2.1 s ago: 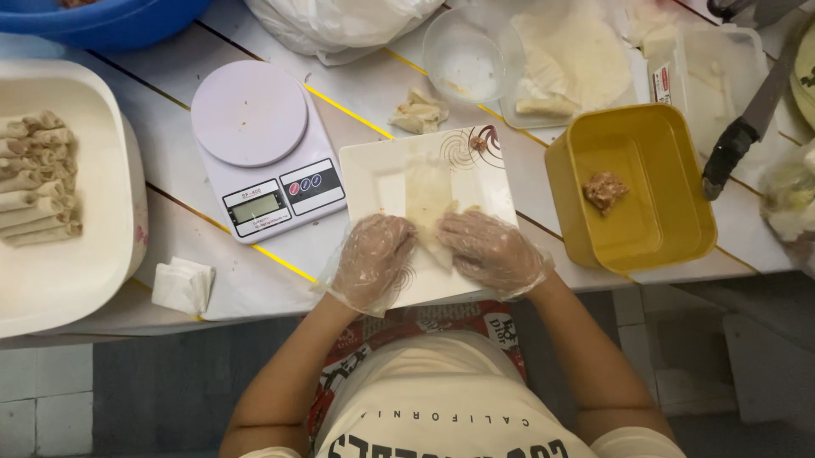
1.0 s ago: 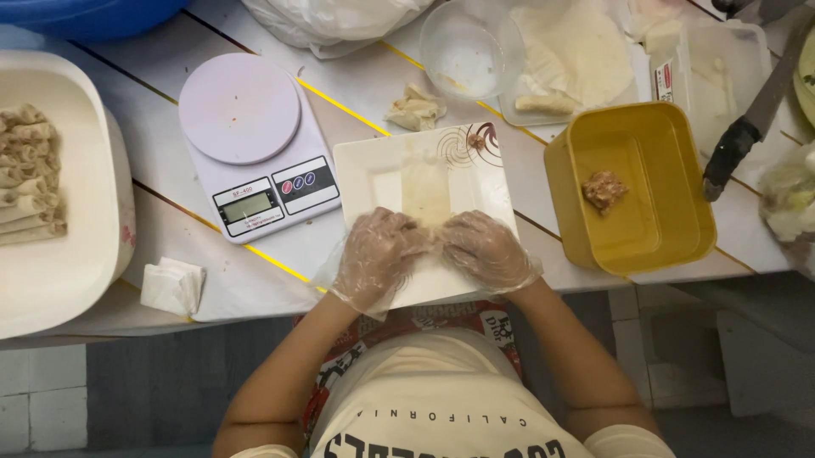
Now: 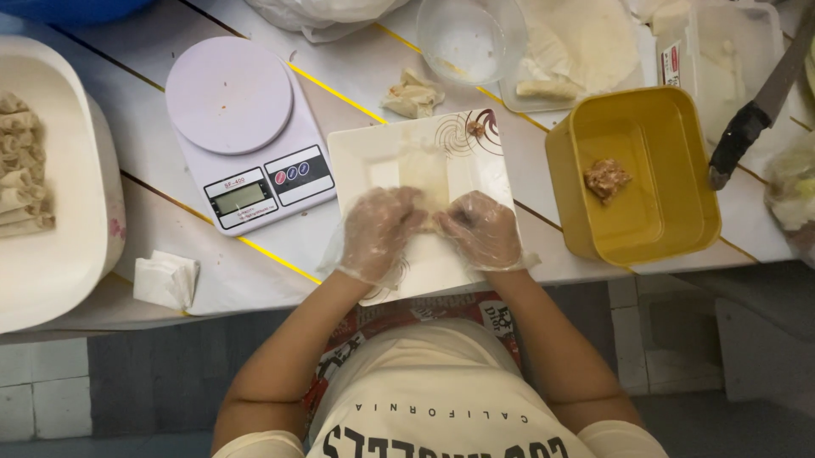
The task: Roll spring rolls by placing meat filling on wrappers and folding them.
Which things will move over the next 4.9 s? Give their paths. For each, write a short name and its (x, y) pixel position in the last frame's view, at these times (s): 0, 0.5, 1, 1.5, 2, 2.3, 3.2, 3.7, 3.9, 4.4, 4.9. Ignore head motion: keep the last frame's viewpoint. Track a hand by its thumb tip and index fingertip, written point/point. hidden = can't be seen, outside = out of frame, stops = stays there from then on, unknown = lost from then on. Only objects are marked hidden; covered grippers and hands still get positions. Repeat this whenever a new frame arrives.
spring roll wrapper with meat filling: (425, 191) (423, 193) (424, 197) (424, 199) (422, 194) (422, 189) (422, 185) (423, 184) (420, 186) (420, 183) (429, 216)
left hand: (420, 208)/(416, 199) (422, 230)/(415, 228) (418, 246)/(413, 245) (421, 239)/(413, 241) (420, 228)/(414, 227) (422, 224)/(417, 230) (415, 222)/(409, 224) (418, 222)/(417, 216) (408, 216)/(410, 213) (412, 212)/(409, 214) (409, 233)/(405, 240)
right hand: (436, 216)/(451, 218) (442, 209)/(461, 205) (441, 234)/(442, 230) (434, 234)/(437, 228) (436, 227)/(439, 220) (433, 227)/(436, 213) (434, 215)/(433, 212) (434, 210)/(434, 204) (431, 209)/(434, 202) (430, 206)/(428, 200) (443, 233)/(435, 227)

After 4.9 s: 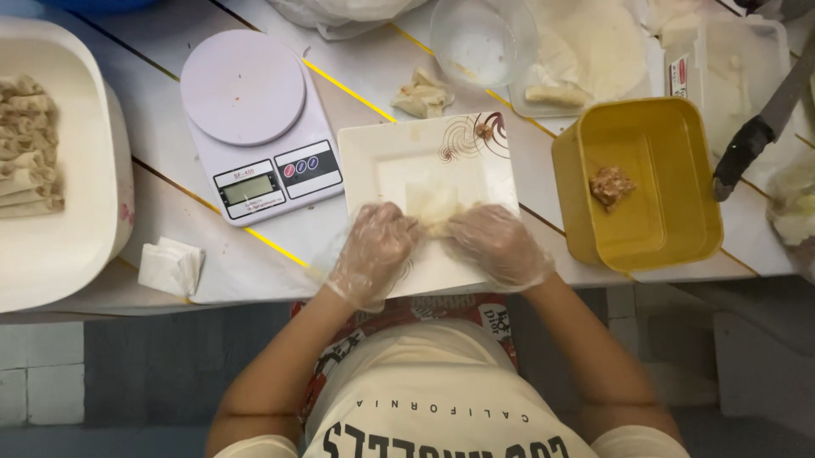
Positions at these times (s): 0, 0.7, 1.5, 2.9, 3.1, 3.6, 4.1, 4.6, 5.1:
spring roll wrapper with meat filling: (436, 214) (433, 220) (435, 220) (432, 207) (431, 205) (430, 200) (431, 187) (485, 107) (474, 38)
left hand: (415, 230)/(410, 237) (419, 240)/(412, 248) (423, 240)/(415, 246) (413, 216)/(410, 218) (415, 206)/(409, 209) (412, 200)/(410, 203) (418, 197)/(418, 195) (478, 138)/(485, 104) (485, 72)/(492, 16)
right hand: (449, 232)/(441, 225) (449, 240)/(444, 235) (443, 236)/(449, 234) (441, 216)/(442, 216) (440, 208)/(443, 209) (437, 204)/(438, 203) (440, 201)/(433, 183) (490, 126)/(500, 77) (494, 94)/(508, 30)

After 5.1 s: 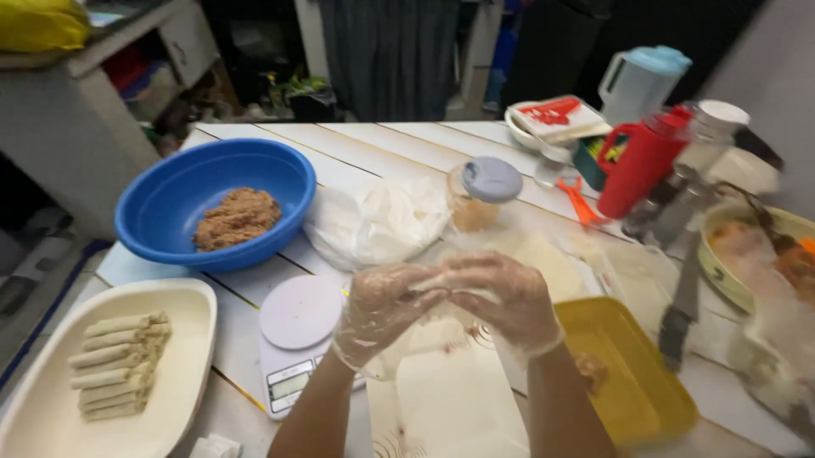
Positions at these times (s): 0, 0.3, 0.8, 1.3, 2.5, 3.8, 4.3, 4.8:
spring roll wrapper with meat filling: (436, 279) (446, 274) (441, 270) (436, 268) (431, 298) (446, 281) (443, 286) (438, 284)
left hand: (443, 292)/(441, 271) (440, 281)/(444, 270) (442, 277)/(434, 259) (435, 282)/(429, 258) (426, 310)/(425, 293) (436, 290)/(440, 285) (440, 299)/(441, 287) (438, 299)/(436, 285)
right hand: (451, 302)/(450, 275) (453, 286)/(452, 269) (447, 286)/(446, 266) (448, 284)/(446, 267) (453, 311)/(447, 303) (456, 294)/(458, 277) (450, 302)/(449, 286) (450, 301)/(453, 278)

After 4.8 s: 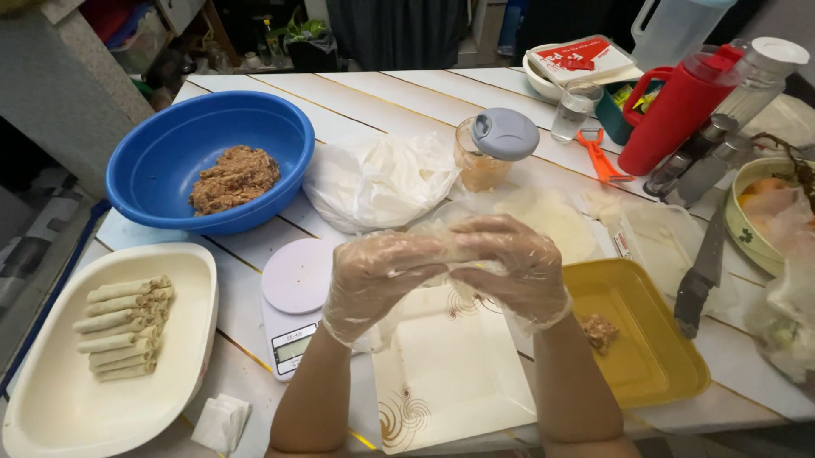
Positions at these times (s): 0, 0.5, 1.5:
left hand: (443, 271)/(442, 256) (433, 265)/(428, 246) (443, 257)/(440, 247)
right hand: (457, 271)/(460, 247) (463, 261)/(463, 245) (458, 267)/(468, 222)

